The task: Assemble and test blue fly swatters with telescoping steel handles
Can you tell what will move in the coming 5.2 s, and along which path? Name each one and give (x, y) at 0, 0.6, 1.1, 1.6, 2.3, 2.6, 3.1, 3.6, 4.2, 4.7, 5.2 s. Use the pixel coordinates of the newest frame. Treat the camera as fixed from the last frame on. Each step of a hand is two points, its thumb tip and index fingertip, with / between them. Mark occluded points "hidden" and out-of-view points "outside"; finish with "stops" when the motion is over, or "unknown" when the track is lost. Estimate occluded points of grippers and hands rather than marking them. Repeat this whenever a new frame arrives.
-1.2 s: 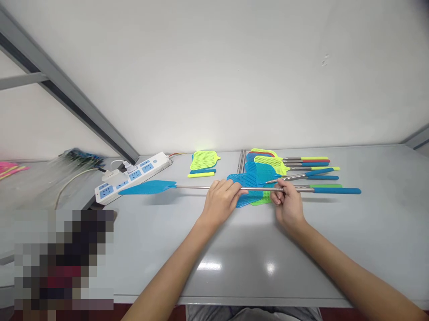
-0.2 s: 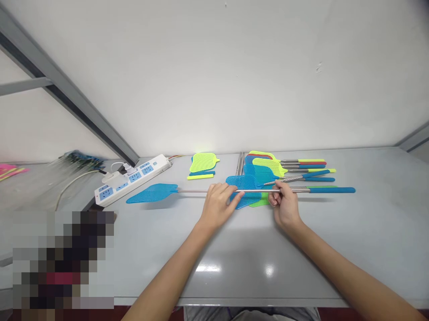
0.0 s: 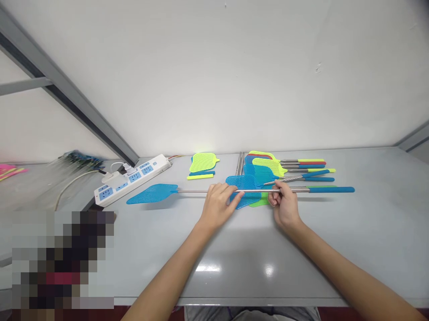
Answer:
left hand: (241, 195)/(238, 193) (234, 190)/(232, 190) (234, 192)/(232, 191) (238, 195)/(235, 193) (238, 190)/(234, 192) (237, 190)/(232, 191) stops
right hand: (276, 180)/(279, 196) (284, 178)/(288, 189) (283, 178)/(286, 189) (281, 182)/(282, 195) (287, 176)/(290, 185) (291, 174)/(294, 184) (296, 173)/(299, 184) (294, 177)/(295, 189) stops

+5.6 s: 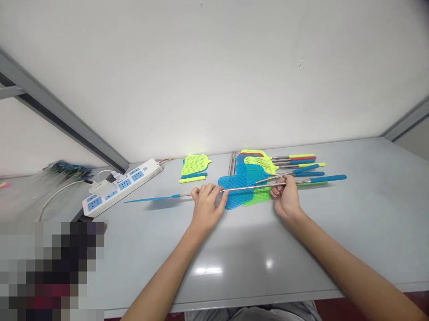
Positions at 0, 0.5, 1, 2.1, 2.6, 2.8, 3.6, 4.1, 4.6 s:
left hand: (226, 194)/(226, 193) (226, 193)/(226, 194) (226, 193)/(225, 194) (226, 193)/(225, 194) (225, 193)/(225, 195) (227, 194)/(226, 196) (237, 198)/(234, 203) stops
right hand: (283, 176)/(285, 187) (282, 176)/(284, 187) (281, 175)/(283, 187) (279, 175)/(281, 184) (280, 175)/(282, 185) (279, 175)/(281, 185) (287, 168)/(288, 180) (287, 170)/(290, 181) (290, 169)/(293, 179)

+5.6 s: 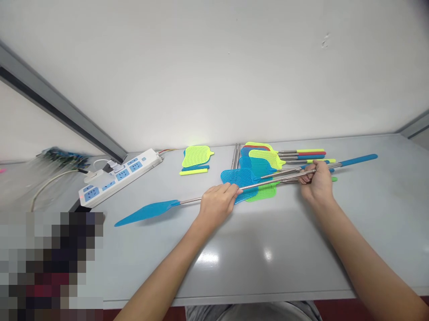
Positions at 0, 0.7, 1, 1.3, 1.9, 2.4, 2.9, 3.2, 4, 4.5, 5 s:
blue fly swatter with extended steel handle: (249, 187) (244, 188) (243, 188) (244, 188) (265, 184) (273, 191) (268, 206) (265, 208) (269, 221) (270, 223) (265, 224)
left hand: (239, 192)/(234, 196) (238, 193)/(234, 196) (237, 193)/(235, 195) (237, 193)/(235, 195) (235, 192)/(233, 196) (246, 203)/(246, 202) (250, 221)/(251, 233) (249, 222)/(246, 238) (256, 249)/(258, 255) (259, 254)/(248, 261) (271, 239)/(264, 248)
right hand: (312, 162)/(317, 173) (302, 164)/(312, 175) (300, 164)/(311, 174) (301, 164)/(312, 173) (323, 161)/(335, 172) (332, 163)/(346, 174) (327, 158)/(329, 168) (322, 158)/(326, 171) (329, 156)/(332, 172) (328, 151)/(332, 167) (318, 152)/(321, 168)

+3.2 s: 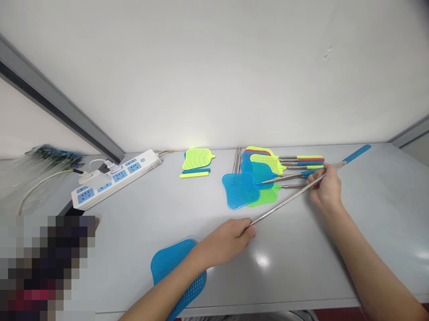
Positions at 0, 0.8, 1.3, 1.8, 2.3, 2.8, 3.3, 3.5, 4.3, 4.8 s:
blue fly swatter with extended steel handle: (268, 213) (273, 227) (274, 229) (268, 230) (248, 236) (252, 239) (248, 238) (252, 240) (260, 245) (256, 242)
left hand: (253, 227)/(250, 244) (261, 256)/(262, 262) (264, 261)/(252, 268) (276, 245)/(268, 254) (286, 185)/(284, 199) (280, 187)/(280, 205) (275, 190)/(272, 209) (278, 189)/(276, 207) (281, 201)/(278, 218) (276, 202)/(273, 220)
right hand: (323, 165)/(328, 177) (331, 162)/(333, 178) (330, 158)/(334, 173) (320, 158)/(323, 175) (280, 173)/(281, 190) (276, 175)/(281, 191) (271, 176)/(278, 194) (273, 175)/(281, 192) (278, 172)/(287, 189) (280, 172)/(287, 189)

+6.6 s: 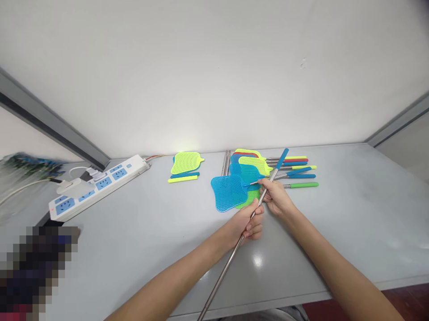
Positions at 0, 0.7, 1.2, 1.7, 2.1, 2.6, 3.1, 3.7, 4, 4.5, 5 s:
blue fly swatter with extended steel handle: (236, 249) (236, 252) (237, 253) (240, 252) (240, 254) (240, 256) (240, 257) stops
left hand: (257, 198)/(260, 214) (257, 197)/(261, 216) (258, 201)/(263, 218) (260, 201)/(264, 220) (262, 203)/(265, 222) stops
right hand: (258, 181)/(269, 188) (261, 177)/(272, 190) (263, 175)/(273, 187) (266, 174)/(277, 185) (270, 172)/(280, 182) stops

